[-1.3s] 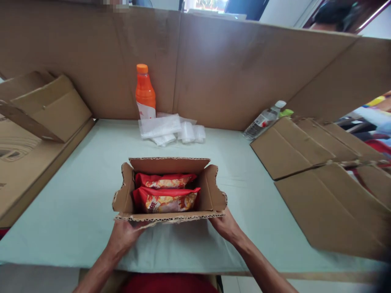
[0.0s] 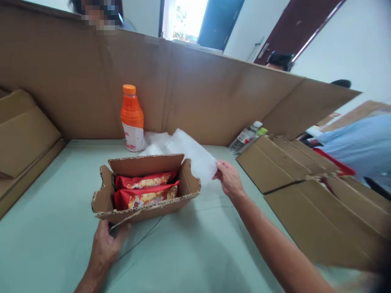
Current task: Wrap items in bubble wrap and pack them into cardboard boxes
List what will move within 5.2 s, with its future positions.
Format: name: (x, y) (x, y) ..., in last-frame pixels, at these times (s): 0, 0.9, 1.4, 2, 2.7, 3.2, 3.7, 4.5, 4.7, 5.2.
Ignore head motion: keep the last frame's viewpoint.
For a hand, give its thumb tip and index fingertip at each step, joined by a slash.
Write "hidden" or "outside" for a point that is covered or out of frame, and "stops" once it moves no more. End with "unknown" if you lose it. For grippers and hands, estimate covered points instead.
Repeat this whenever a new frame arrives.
cardboard box with red snack bags: (147, 191) (145, 199) (152, 176) stops
square bubble wrap sheet: (197, 156) (208, 199) (197, 192) (211, 229) (190, 283) (174, 281) (177, 272) (169, 272) (178, 265) (178, 270)
left hand: (127, 222)/(118, 212) (117, 222)/(110, 222) (129, 222)/(109, 196) (143, 234)/(130, 207) outside/(150, 264) (154, 279)/(161, 258) (127, 210)/(114, 189) outside outside/(142, 292) (144, 280)/(144, 270)
right hand: (214, 161)/(211, 164) (179, 236)/(181, 212) (197, 211)/(195, 192) (221, 235)/(213, 237) (229, 283)/(220, 271) (179, 278)/(171, 255) (191, 211)/(188, 191) (211, 288)/(201, 289) (220, 282)/(212, 283) (213, 264)/(208, 264)

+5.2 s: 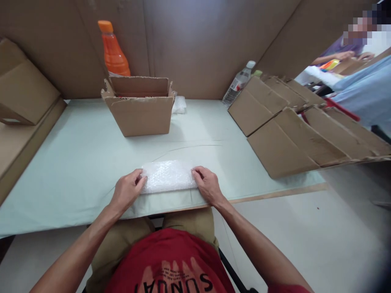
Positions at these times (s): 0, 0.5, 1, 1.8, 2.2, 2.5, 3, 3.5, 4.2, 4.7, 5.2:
cardboard box with red snack bags: (140, 107) (140, 107) (140, 107) (140, 107) (140, 107) (140, 107) (140, 107) (140, 107) (140, 107) (140, 107) (147, 99)
square bubble wrap sheet: (169, 177) (168, 175) (170, 178) (161, 178) (161, 176) (162, 176) (161, 177) (164, 182) (164, 195) (161, 214) (181, 159)
left hand: (144, 178)/(144, 176) (145, 177)/(146, 167) (145, 187)/(152, 181) (146, 190)/(139, 179) (143, 202)/(142, 181) (150, 185)/(150, 173) (147, 199)/(152, 182) (152, 185)/(153, 171) (161, 200)/(153, 174) (156, 202)/(149, 179) (130, 104)/(133, 79)
right hand: (193, 171)/(190, 174) (189, 192)/(183, 177) (194, 170)/(186, 166) (165, 211)/(156, 190) (165, 192)/(158, 189) (171, 193)/(166, 186) (164, 193)/(158, 188) (167, 200)/(161, 189) (164, 207)/(164, 178) (163, 217)/(161, 210) (181, 159)/(184, 162)

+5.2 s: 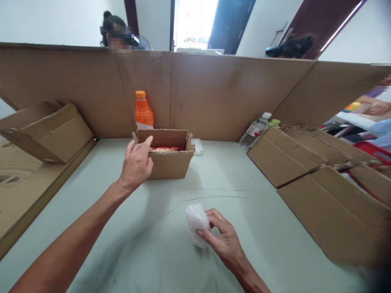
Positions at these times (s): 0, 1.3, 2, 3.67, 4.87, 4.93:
cardboard box with red snack bags: (165, 154) (135, 202) (177, 192) hidden (19, 173) (19, 173)
square bubble wrap sheet: (197, 225) (155, 216) (192, 197) hidden hidden hidden
cardboard box with white and blue snack bags: (327, 213) (327, 213) (327, 213) (327, 213) (348, 232) (346, 240)
left hand: (148, 159)/(155, 140) (108, 245)/(93, 232) (153, 228)/(138, 202) unknown
right hand: (198, 228)/(201, 231) (184, 204)/(174, 202) (190, 208)/(193, 199) (129, 206)/(125, 200) (358, 223)/(362, 230) (345, 228)/(347, 235)

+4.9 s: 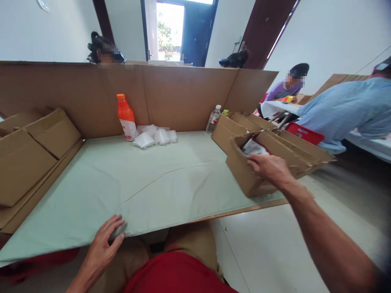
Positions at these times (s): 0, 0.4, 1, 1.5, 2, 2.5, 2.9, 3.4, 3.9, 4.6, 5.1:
cardboard box with white and blue snack bags: (250, 167) (149, 195) (147, 178) (133, 165) (132, 164) (132, 163) (134, 155) (138, 139) stops
long bubble wrap strip: (162, 137) (162, 137) (162, 137) (162, 137) (166, 131) (173, 151) (173, 151) (173, 151) (173, 151) (173, 151) (174, 168)
left hand: (121, 232)/(124, 223) (131, 220)/(117, 199) (132, 199)/(123, 191) (123, 185)/(112, 181) unknown
right hand: (247, 159)/(248, 162) (181, 198)/(180, 192) (176, 197)/(171, 184) (173, 152)/(169, 148) (174, 130)/(172, 133) (188, 146)/(190, 143) (157, 170)/(158, 162) (172, 157)/(170, 154) (182, 175)/(179, 172) (168, 158)/(166, 155) (178, 187)/(178, 188)

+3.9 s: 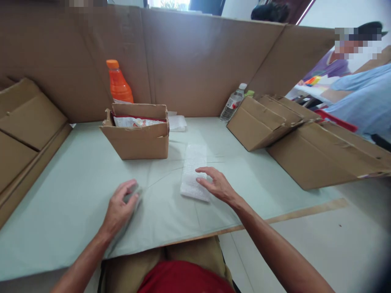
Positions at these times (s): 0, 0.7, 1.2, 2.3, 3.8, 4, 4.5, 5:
long bubble wrap strip: (195, 172) (195, 172) (193, 176) (184, 190) (181, 190) (180, 193) (178, 194) (181, 205)
left hand: (136, 191)/(135, 181) (127, 157)/(113, 147) (164, 210)/(162, 183) (165, 227)/(173, 218) (174, 210)/(175, 195) (178, 224)/(180, 207) (174, 217)/(175, 200) (172, 214)/(169, 200)
right hand: (197, 179)/(193, 173) (178, 154)/(175, 150) (194, 197)/(192, 198) (207, 223)/(194, 217) (195, 221)/(188, 213) (193, 219)/(186, 213) (190, 219)/(184, 210) (189, 230)/(184, 216)

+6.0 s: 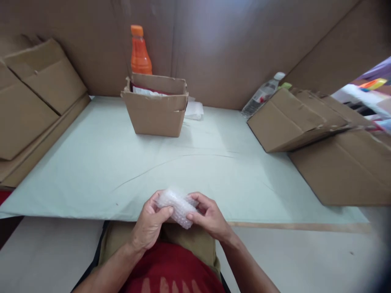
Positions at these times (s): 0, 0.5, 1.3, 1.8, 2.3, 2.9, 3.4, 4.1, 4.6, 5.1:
cardboard box with white and blue snack bags: (156, 107) (161, 103) (155, 159) (152, 163) (158, 157) (179, 154) (103, 127) (89, 91) (86, 93) (86, 93)
long bubble wrap strip: (177, 208) (191, 190) (249, 144) (144, 158) (148, 160) (173, 157) (107, 128) hidden hidden hidden
left hand: (175, 206)/(171, 196) (157, 105)/(160, 87) (113, 180)/(125, 174) (112, 184)/(121, 182) (104, 178)/(81, 149) (149, 174)/(138, 154) (105, 168)/(85, 150) (95, 120)/(89, 113) (96, 122)/(91, 115) (120, 138)/(118, 134)
right hand: (187, 210)/(184, 195) (198, 192)/(196, 187) (260, 154)/(267, 146) (157, 154)/(159, 154) (206, 155)/(203, 153) (193, 177)/(198, 169) (131, 136)/(137, 117) (95, 122)/(109, 106) (101, 125)/(103, 118) (127, 188)/(126, 173)

